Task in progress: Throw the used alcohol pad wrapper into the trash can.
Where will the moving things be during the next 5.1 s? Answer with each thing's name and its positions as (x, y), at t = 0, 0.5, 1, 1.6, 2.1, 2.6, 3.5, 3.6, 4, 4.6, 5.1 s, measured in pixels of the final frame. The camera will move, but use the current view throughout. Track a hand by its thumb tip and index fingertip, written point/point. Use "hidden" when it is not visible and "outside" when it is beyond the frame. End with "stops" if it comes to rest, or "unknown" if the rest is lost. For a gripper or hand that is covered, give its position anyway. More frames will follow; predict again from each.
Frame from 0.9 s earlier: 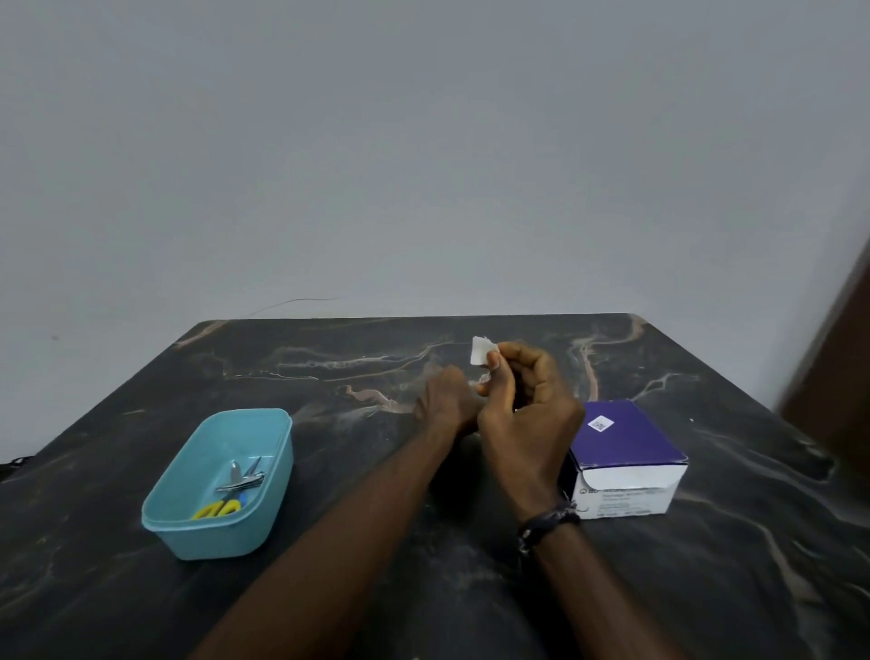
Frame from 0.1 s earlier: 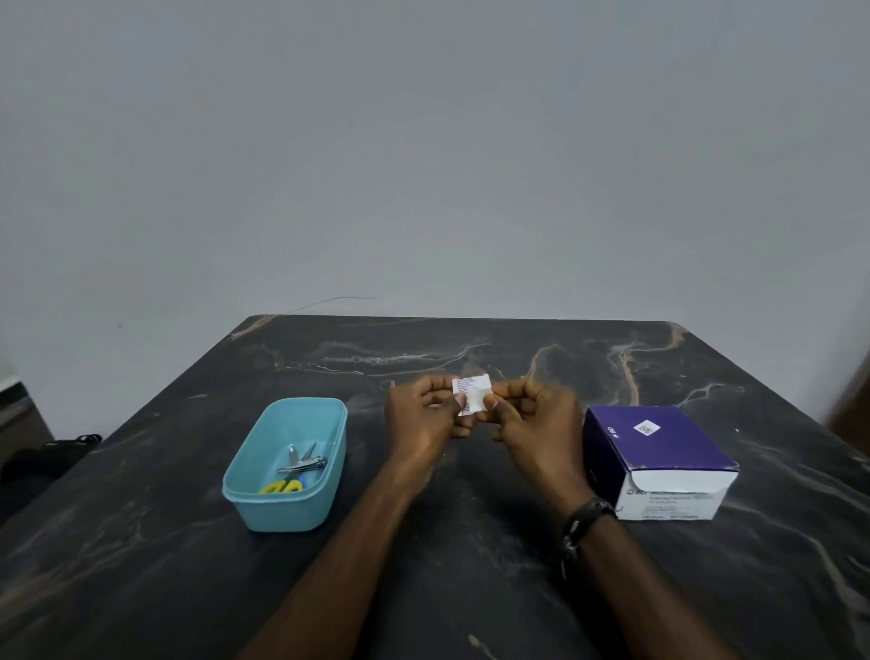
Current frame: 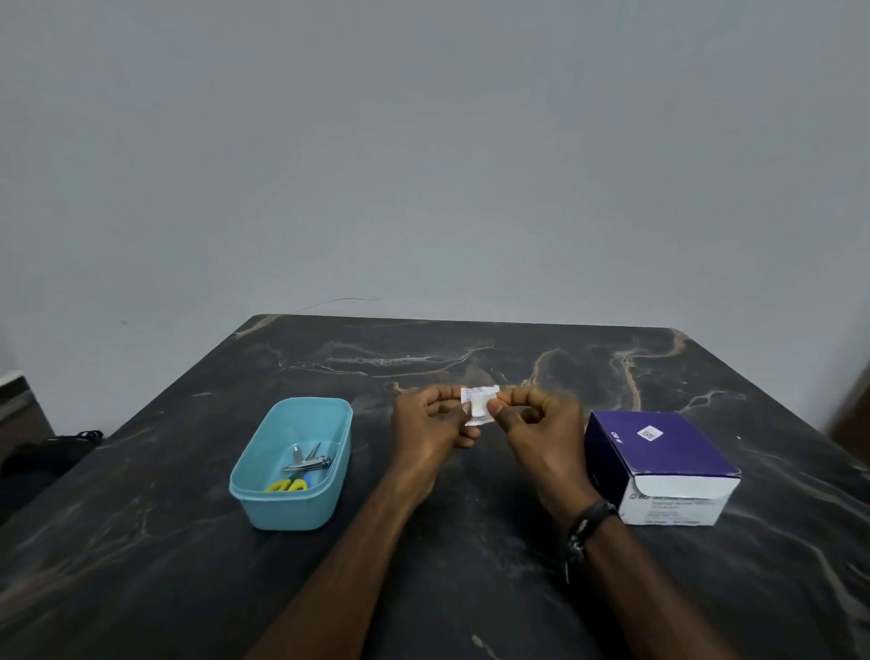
left hand: (471, 406)/(470, 394) (477, 398)/(483, 402) (474, 416)/(477, 407) (474, 416)/(477, 409) (468, 406)/(478, 404) (485, 420)/(480, 413) (483, 421)/(485, 408) (479, 420)/(483, 408) (478, 419)/(482, 410) (487, 416)/(476, 403) (478, 420)/(477, 411)
right hand: (493, 402)/(493, 398) (496, 407)/(499, 399) (492, 417)/(494, 399) (501, 416)/(484, 416) (491, 408)/(490, 402) (488, 415)/(485, 413) (490, 421)/(489, 410) (489, 422)/(488, 405) (494, 414)/(483, 411) (490, 410)/(489, 404) (493, 415)/(490, 407)

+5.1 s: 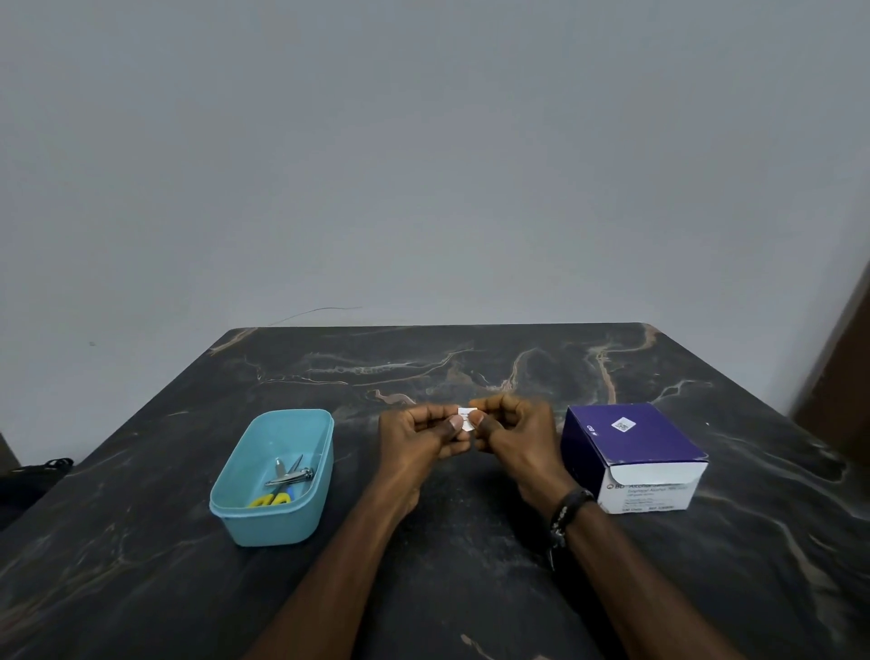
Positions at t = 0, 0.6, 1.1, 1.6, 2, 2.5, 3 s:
small white alcohol pad wrapper: (466, 418) (448, 366) (466, 368) outside outside outside outside
left hand: (459, 422)/(458, 413) (439, 371)/(435, 361) (452, 372)/(454, 363) outside outside outside outside
right hand: (474, 416)/(471, 409) (459, 368)/(455, 368) (476, 372)/(473, 375) outside outside outside outside

